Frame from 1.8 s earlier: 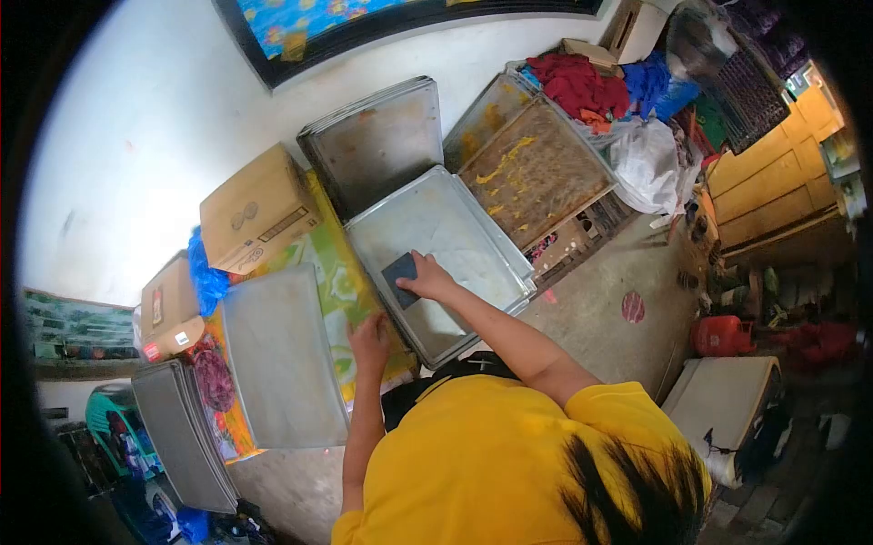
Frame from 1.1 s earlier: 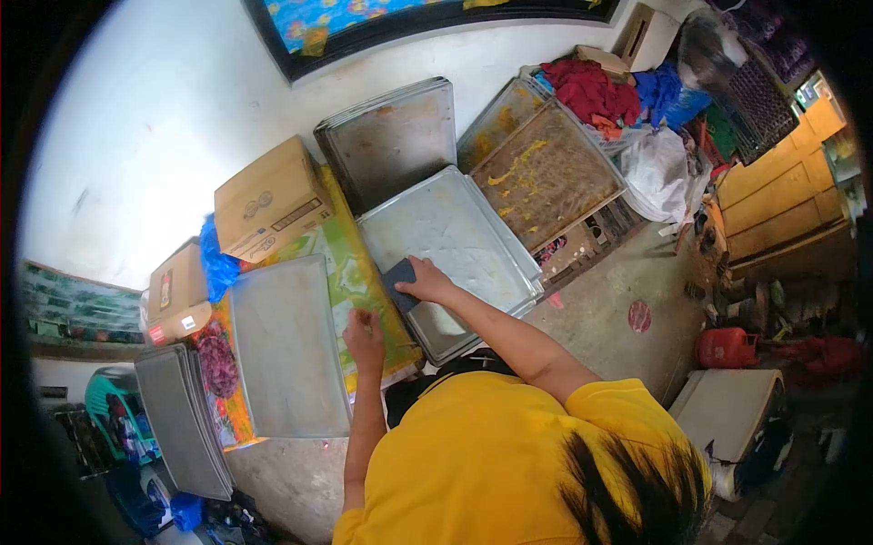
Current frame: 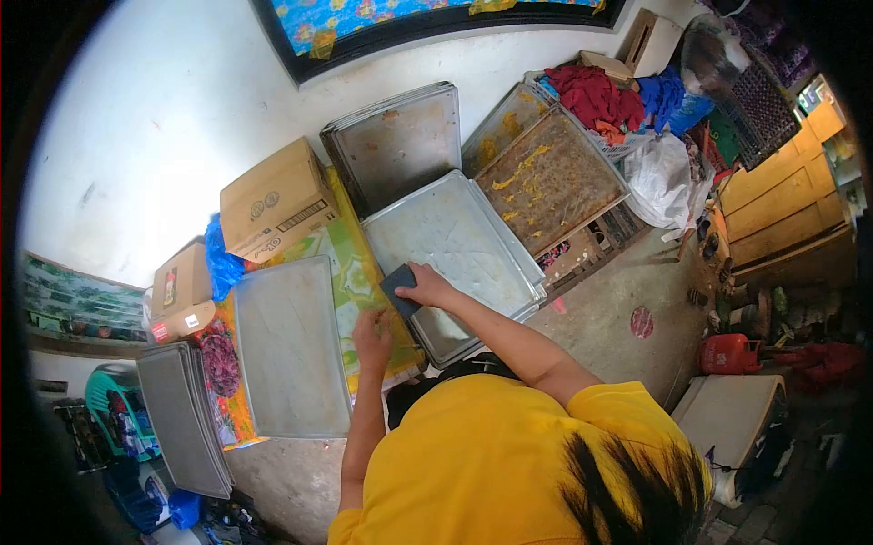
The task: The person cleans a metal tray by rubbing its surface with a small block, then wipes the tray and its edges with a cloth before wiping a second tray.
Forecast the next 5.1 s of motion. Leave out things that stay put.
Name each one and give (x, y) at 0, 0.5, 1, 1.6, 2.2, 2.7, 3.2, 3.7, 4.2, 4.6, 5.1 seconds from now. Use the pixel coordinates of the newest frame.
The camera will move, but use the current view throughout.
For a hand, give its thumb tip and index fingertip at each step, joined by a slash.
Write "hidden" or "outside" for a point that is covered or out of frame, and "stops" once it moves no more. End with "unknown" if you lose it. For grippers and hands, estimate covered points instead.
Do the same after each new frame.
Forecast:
small dark scrubbing block: (400, 289) (392, 279) (386, 287) (365, 294) (372, 250) (404, 265) (364, 244) (321, 309) (314, 332) (300, 308) (287, 350)
silver metal baking tray: (291, 350) (291, 350) (298, 344) (343, 335) (344, 330) (349, 321) (352, 318) (356, 313) (354, 314) (349, 320) (352, 326)
left hand: (383, 312)/(380, 313) (369, 312)/(344, 298) (366, 313)/(344, 302) (414, 358)/(397, 327) (390, 363)/(395, 331) (409, 369)/(404, 333) (416, 367)/(408, 334) (406, 374)/(406, 347) (412, 369)/(405, 345) (403, 380)/(396, 362) (332, 409)/(315, 402)
right hand: (395, 295)/(410, 262) (387, 287)/(406, 250) (384, 293)/(401, 258) (375, 313)/(368, 273) (375, 264)/(381, 226) (402, 276)/(420, 238) (370, 258)/(373, 225) (333, 310)/(323, 288) (326, 335)/(314, 313) (311, 319)/(299, 288) (302, 353)/(281, 324)

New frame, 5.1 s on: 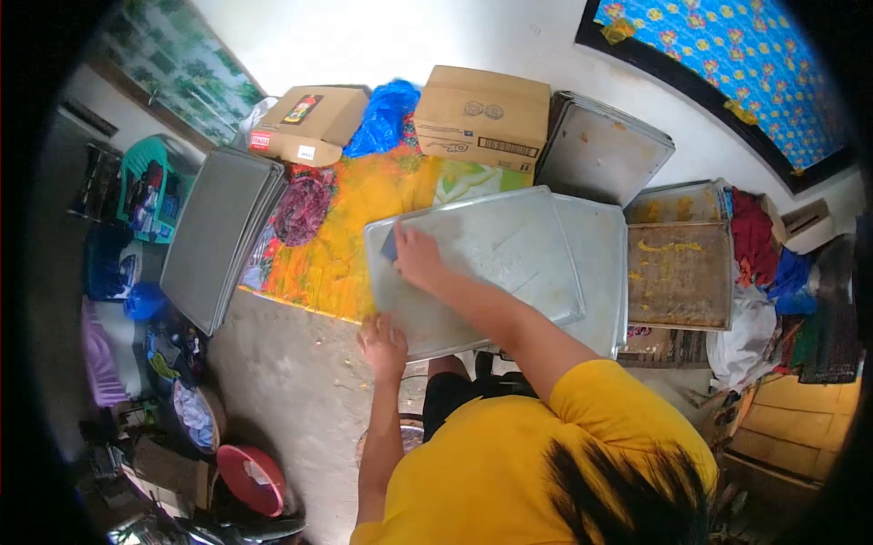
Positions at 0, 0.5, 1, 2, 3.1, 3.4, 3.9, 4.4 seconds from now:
small dark scrubbing block: (390, 247) (495, 226) (449, 229) (474, 221) (494, 224) (483, 247) (493, 243) (444, 288)
silver metal baking tray: (477, 272) (463, 280) (380, 281) (396, 268) (406, 259) (413, 262) (418, 262) (443, 282)
left hand: (397, 330)/(385, 313) (389, 326)/(382, 332) (351, 353)/(331, 350) (372, 352)/(343, 344) (368, 350)/(340, 340) (366, 347)/(340, 338) (366, 350)/(341, 338) (386, 368)/(363, 352)
right hand: (402, 260)/(404, 221) (487, 236)/(519, 205) (443, 243)/(463, 205) (468, 238)/(492, 207) (488, 241)/(511, 211) (478, 266)/(505, 234) (488, 262)/(514, 232) (450, 292)/(454, 265)

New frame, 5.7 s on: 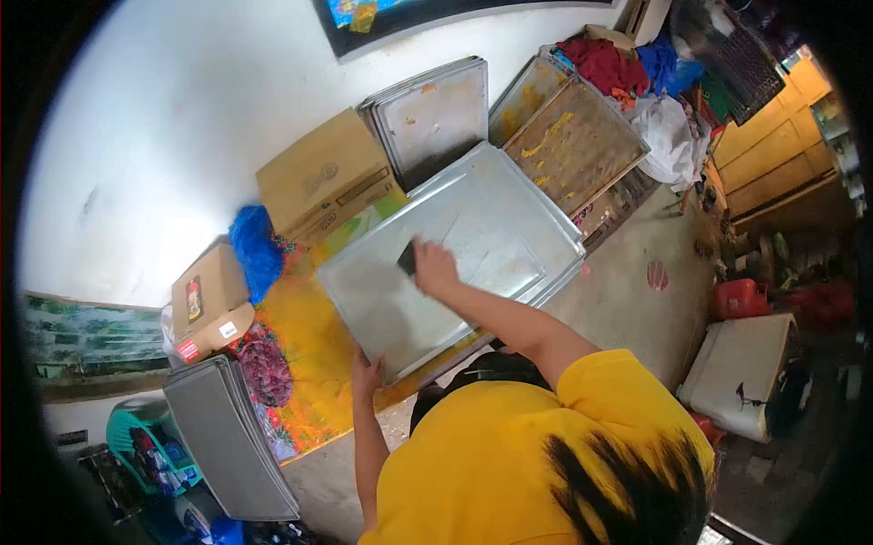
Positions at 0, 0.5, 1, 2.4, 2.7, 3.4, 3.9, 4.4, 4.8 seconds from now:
small dark scrubbing block: (408, 258) (398, 305) (402, 316) (375, 241) (336, 259) (398, 326) (391, 338) (371, 342) (378, 345)
silver metal baking tray: (436, 264) (431, 277) (431, 275) (418, 290) (426, 289) (422, 293) (416, 302) stops
left hand: (379, 355)/(358, 336) (378, 365)/(362, 336) (378, 357)/(355, 332) (349, 359)/(335, 331) (348, 360)/(336, 333) (347, 361)/(343, 338) (340, 357)/(331, 328) (334, 363)/(325, 331) (332, 357)/(330, 332)
right hand: (416, 278)/(420, 238) (402, 326)/(410, 285) (410, 336)/(419, 295) (373, 260)/(392, 223) (340, 277)/(347, 239) (396, 346)/(418, 310) (390, 357)/(407, 324) (372, 359)/(393, 327) (378, 364)/(408, 334)

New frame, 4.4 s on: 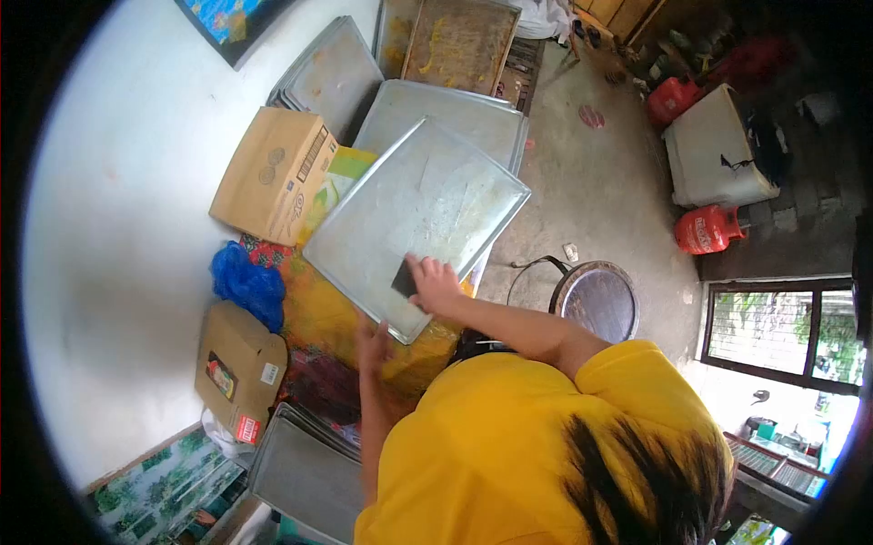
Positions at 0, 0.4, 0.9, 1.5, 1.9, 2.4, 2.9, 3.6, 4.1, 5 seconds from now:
small dark scrubbing block: (404, 278) (413, 277) (411, 280) (385, 310) (473, 210) (396, 295) (408, 285) (403, 285) (496, 193) (529, 174)
right hand: (415, 294)/(414, 250) (423, 294)/(432, 247) (417, 302)/(426, 253) (397, 329)/(393, 281) (471, 230)/(493, 189) (401, 316)/(408, 272) (409, 305)/(421, 265) (403, 307)/(413, 265) (491, 209)/(515, 179) (521, 189)/(547, 157)

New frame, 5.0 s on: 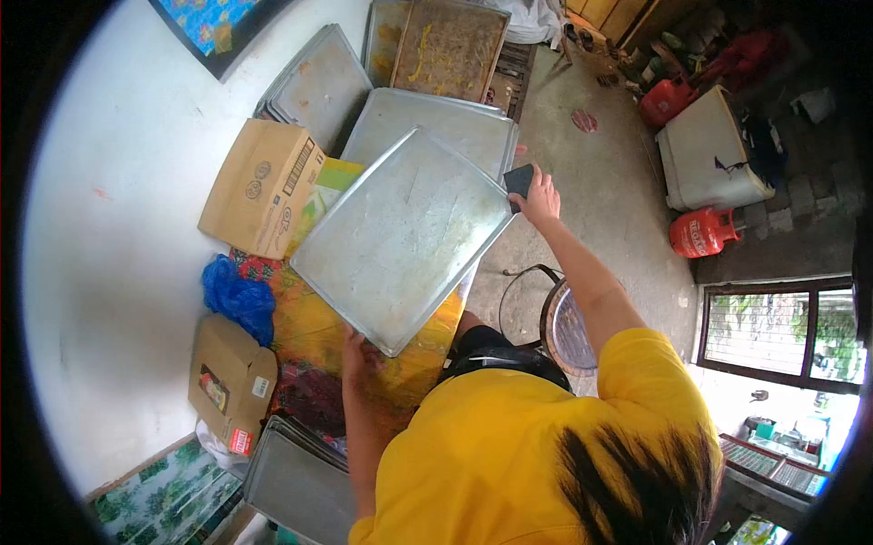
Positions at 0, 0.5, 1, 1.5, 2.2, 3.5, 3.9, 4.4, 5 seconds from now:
small dark scrubbing block: (518, 184) (421, 265) (419, 278) (402, 243) (508, 184) (318, 238) (311, 233) (313, 255) (338, 339)
left hand: (362, 334)/(353, 320) (361, 335)/(353, 317) (362, 333)/(345, 318) (362, 334)/(346, 316) (362, 336)/(347, 319) (363, 335)/(343, 315) (362, 335)/(343, 316) (362, 335)/(345, 316) (336, 381)/(302, 372)
right hand: (510, 198)/(537, 166) (426, 289)/(433, 246) (421, 299)/(435, 253) (409, 264)/(407, 222) (495, 197)/(521, 169) (325, 248)/(315, 212) (318, 238)/(301, 213) (319, 274)/(311, 232) (337, 348)/(336, 307)

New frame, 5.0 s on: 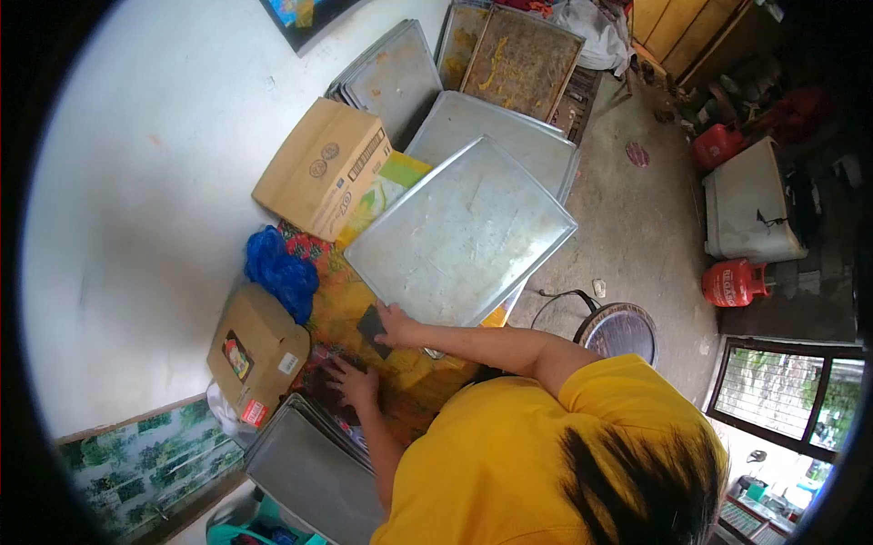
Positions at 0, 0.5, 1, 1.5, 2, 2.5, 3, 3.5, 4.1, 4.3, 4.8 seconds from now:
silver metal baking tray: (461, 243) (461, 243) (459, 240) (471, 247) (469, 242) (475, 245) stops
dark red patterned cloth: (337, 381) (345, 366) (389, 246) (401, 218) (533, 181) (549, 264) (550, 255) (535, 235) (427, 210) (395, 231) (425, 276)
left hand: (365, 371)/(333, 357) (346, 363)/(326, 335) (466, 331)/(453, 306) (451, 315)/(427, 289) (450, 314)/(421, 289) (450, 314)/(422, 288) (449, 314)/(421, 288) (450, 313)/(421, 288) (450, 313)/(422, 288) (449, 317)/(417, 291) (397, 251)/(386, 243)
right hand: (375, 339)/(381, 299) (373, 344)/(366, 327) (402, 263)/(403, 234) (396, 230)/(384, 215) (529, 180)/(539, 163) (535, 276)/(540, 254) (536, 255)/(553, 236) (519, 246)/(530, 220) (413, 230)/(409, 206) (383, 258)/(376, 230) (401, 306)/(389, 279)

